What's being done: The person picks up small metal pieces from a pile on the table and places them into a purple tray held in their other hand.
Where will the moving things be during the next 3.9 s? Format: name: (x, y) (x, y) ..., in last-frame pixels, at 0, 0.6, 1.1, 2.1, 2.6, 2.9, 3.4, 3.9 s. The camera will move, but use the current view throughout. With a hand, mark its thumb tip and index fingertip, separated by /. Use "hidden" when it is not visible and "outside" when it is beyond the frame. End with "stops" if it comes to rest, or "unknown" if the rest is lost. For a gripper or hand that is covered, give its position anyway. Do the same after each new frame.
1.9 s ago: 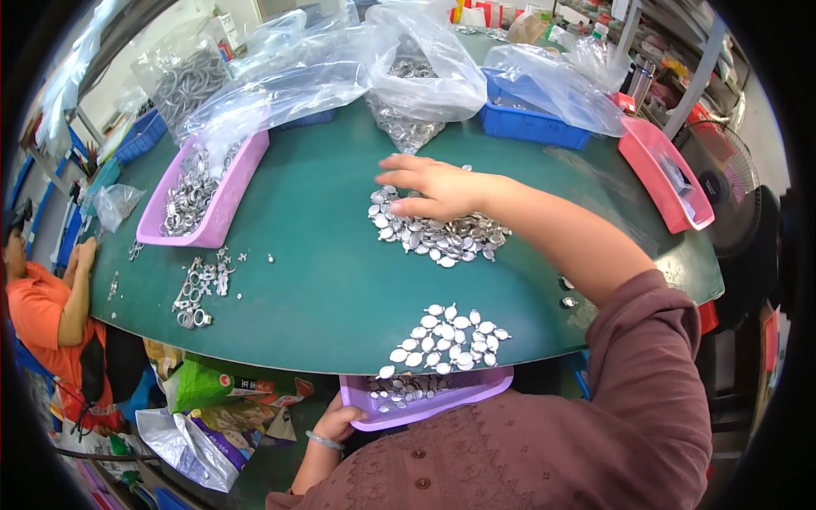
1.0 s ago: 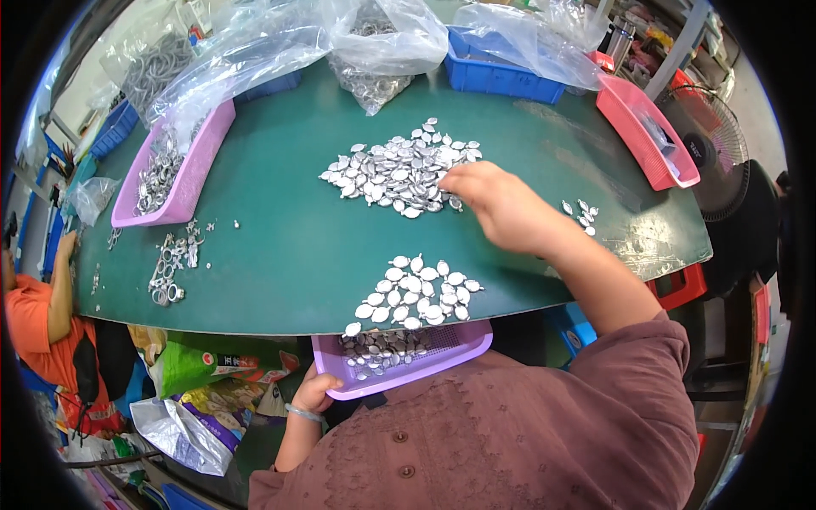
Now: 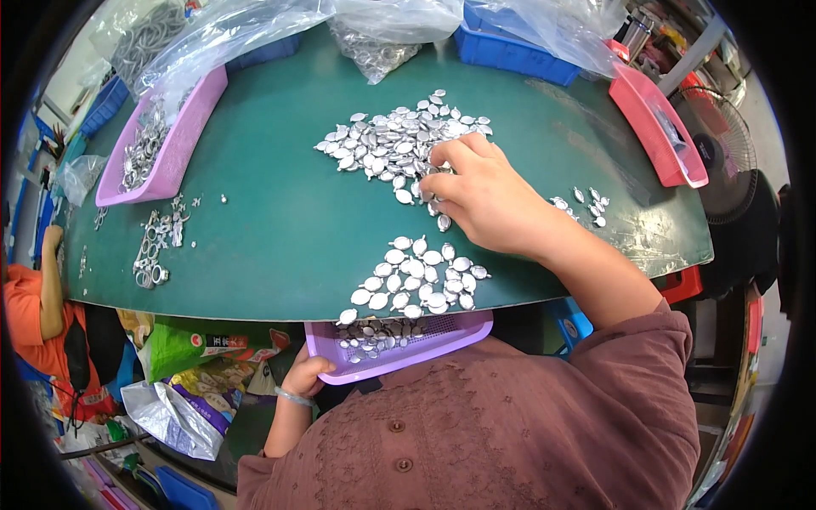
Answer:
right hand: (447, 203)/(430, 188) (448, 227)/(458, 216) (464, 224)/(458, 213) (461, 245)/(437, 238) (440, 251)/(432, 247) (437, 254)/(426, 249) (438, 256)/(426, 247) (437, 247)/(438, 235)

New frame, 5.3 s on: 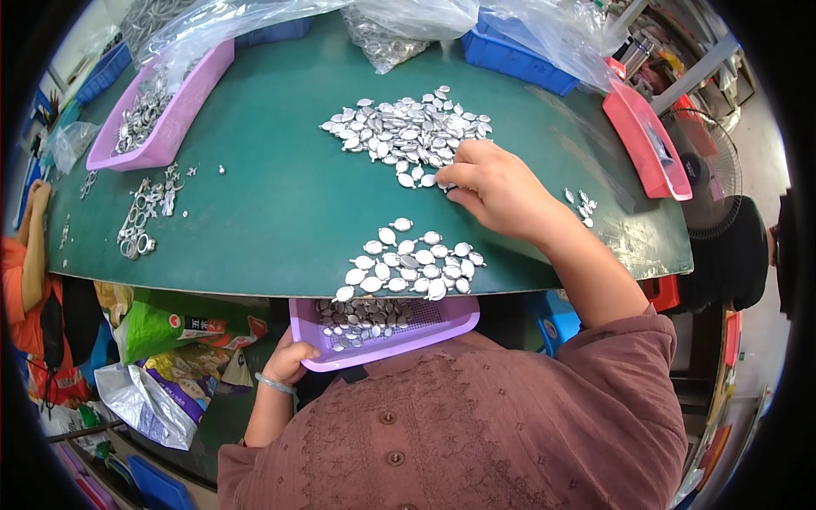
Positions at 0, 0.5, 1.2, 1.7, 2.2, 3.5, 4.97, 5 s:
right hand: (457, 191)/(448, 182) (445, 188)/(441, 181) (438, 178)/(422, 174) (427, 190)/(439, 184) (430, 194)/(427, 185) (523, 207)/(522, 199) (496, 200)/(488, 192) (495, 201)/(485, 192)

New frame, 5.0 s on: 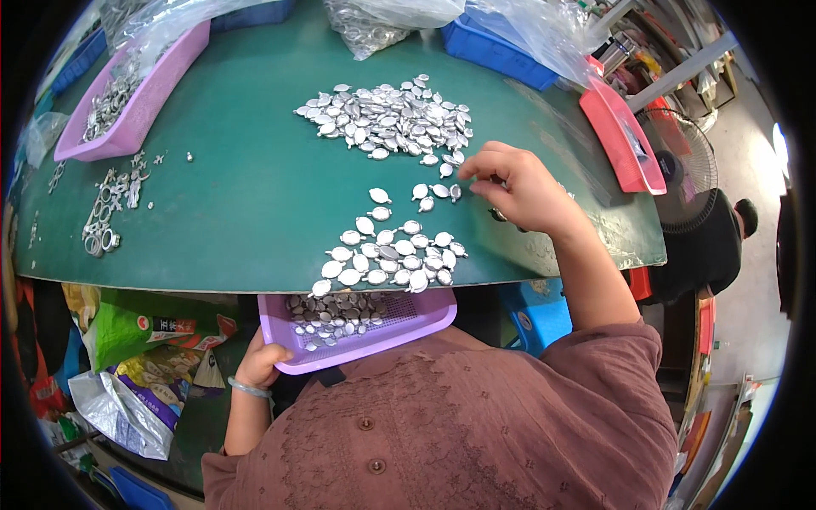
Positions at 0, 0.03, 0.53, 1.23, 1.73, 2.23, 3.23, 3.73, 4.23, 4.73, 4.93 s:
silver oval metal piece: (455, 193) (455, 193) (458, 200) (453, 223) stops
silver oval metal piece: (446, 170) (446, 170) (446, 170) (451, 176) (451, 182) (449, 192) stops
silver oval metal piece: hidden hidden hidden hidden hidden (459, 157) (461, 159) (466, 161) (465, 175) (466, 184) (466, 184)
right hand: (476, 190)/(468, 183) (475, 191)/(466, 183) (470, 205)/(465, 193) (464, 184)/(452, 170) (461, 182)/(458, 177) (465, 185)/(459, 181) (467, 162)/(467, 159) (477, 159)/(475, 157) (472, 167)/(468, 162) (467, 170)/(464, 158) (465, 163)/(460, 147)

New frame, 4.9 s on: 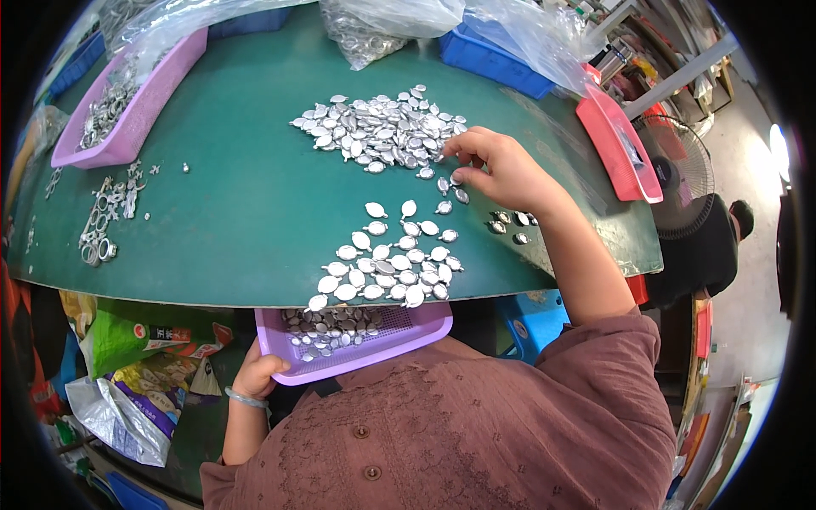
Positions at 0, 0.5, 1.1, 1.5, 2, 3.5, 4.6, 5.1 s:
right hand: (459, 174)/(454, 157) (454, 206)/(441, 192) (451, 161)/(438, 144) (460, 180)/(451, 162) (470, 171)/(454, 161) (437, 174)/(438, 166) (443, 195)/(433, 184) (431, 167)/(427, 155)

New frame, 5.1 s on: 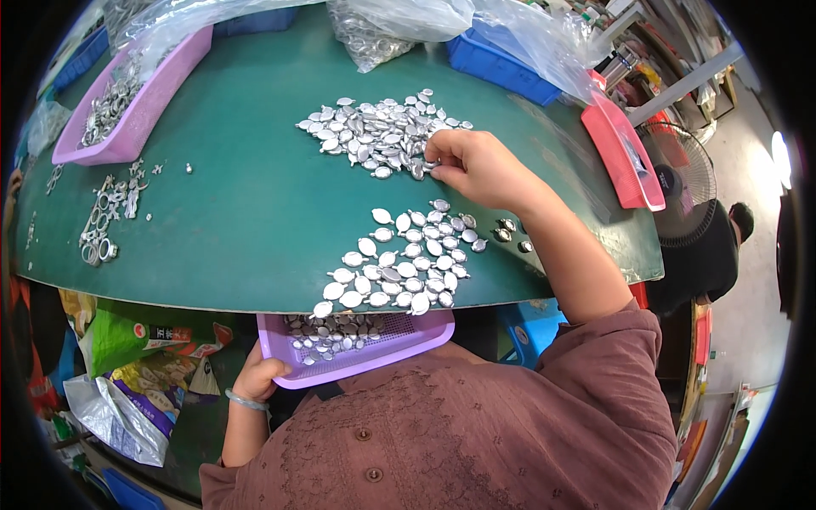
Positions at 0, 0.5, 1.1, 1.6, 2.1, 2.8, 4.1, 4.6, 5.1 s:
bunch of silver oval metal pieces: (400, 263) (400, 263) (400, 263) (400, 263) (400, 263) (400, 263) (404, 260) (397, 259) (384, 262)
silver oval metal piece: hidden (431, 169) (434, 169) (441, 183) (443, 182) (444, 185) hidden hidden hidden
right hand: (439, 173)/(436, 161) (485, 179)/(483, 170) (449, 172)/(445, 165) (450, 181)/(455, 181) (449, 175)/(454, 174) (476, 167)/(459, 163) (464, 199)/(437, 184) (445, 218)/(422, 198) (419, 244)/(408, 220)

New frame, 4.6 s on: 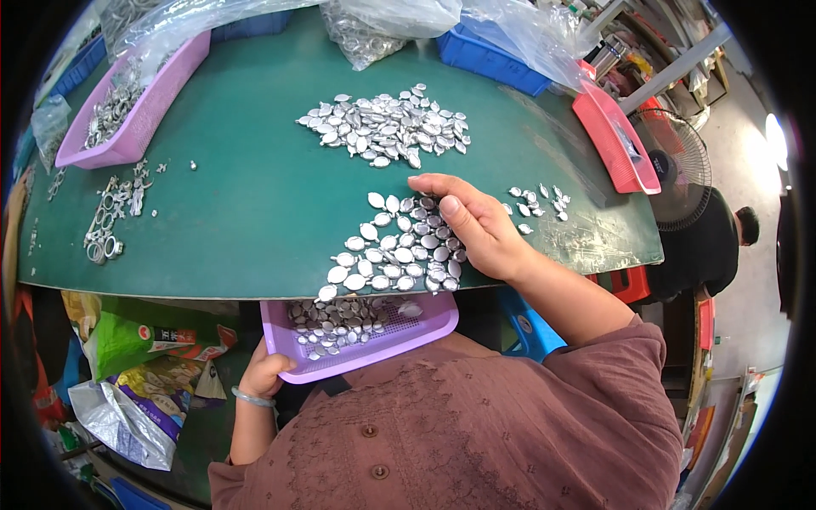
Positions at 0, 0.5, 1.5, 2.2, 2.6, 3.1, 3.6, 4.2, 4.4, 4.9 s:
bunch of silver oval metal pieces: (398, 247) (384, 251) (341, 315) (342, 331) (341, 330) stops
silver oval metal piece: hidden hidden hidden hidden (444, 202) (444, 202) (444, 202) (444, 202) (451, 233) (442, 225)
right hand: (442, 202)/(419, 186) (418, 229)/(407, 206) (367, 345)/(330, 296) (438, 218)/(414, 181) (470, 201)/(445, 175) (442, 183)/(414, 169) (438, 186)/(432, 177) (443, 214)/(447, 206) (461, 232)/(462, 219) (466, 204)/(464, 196)

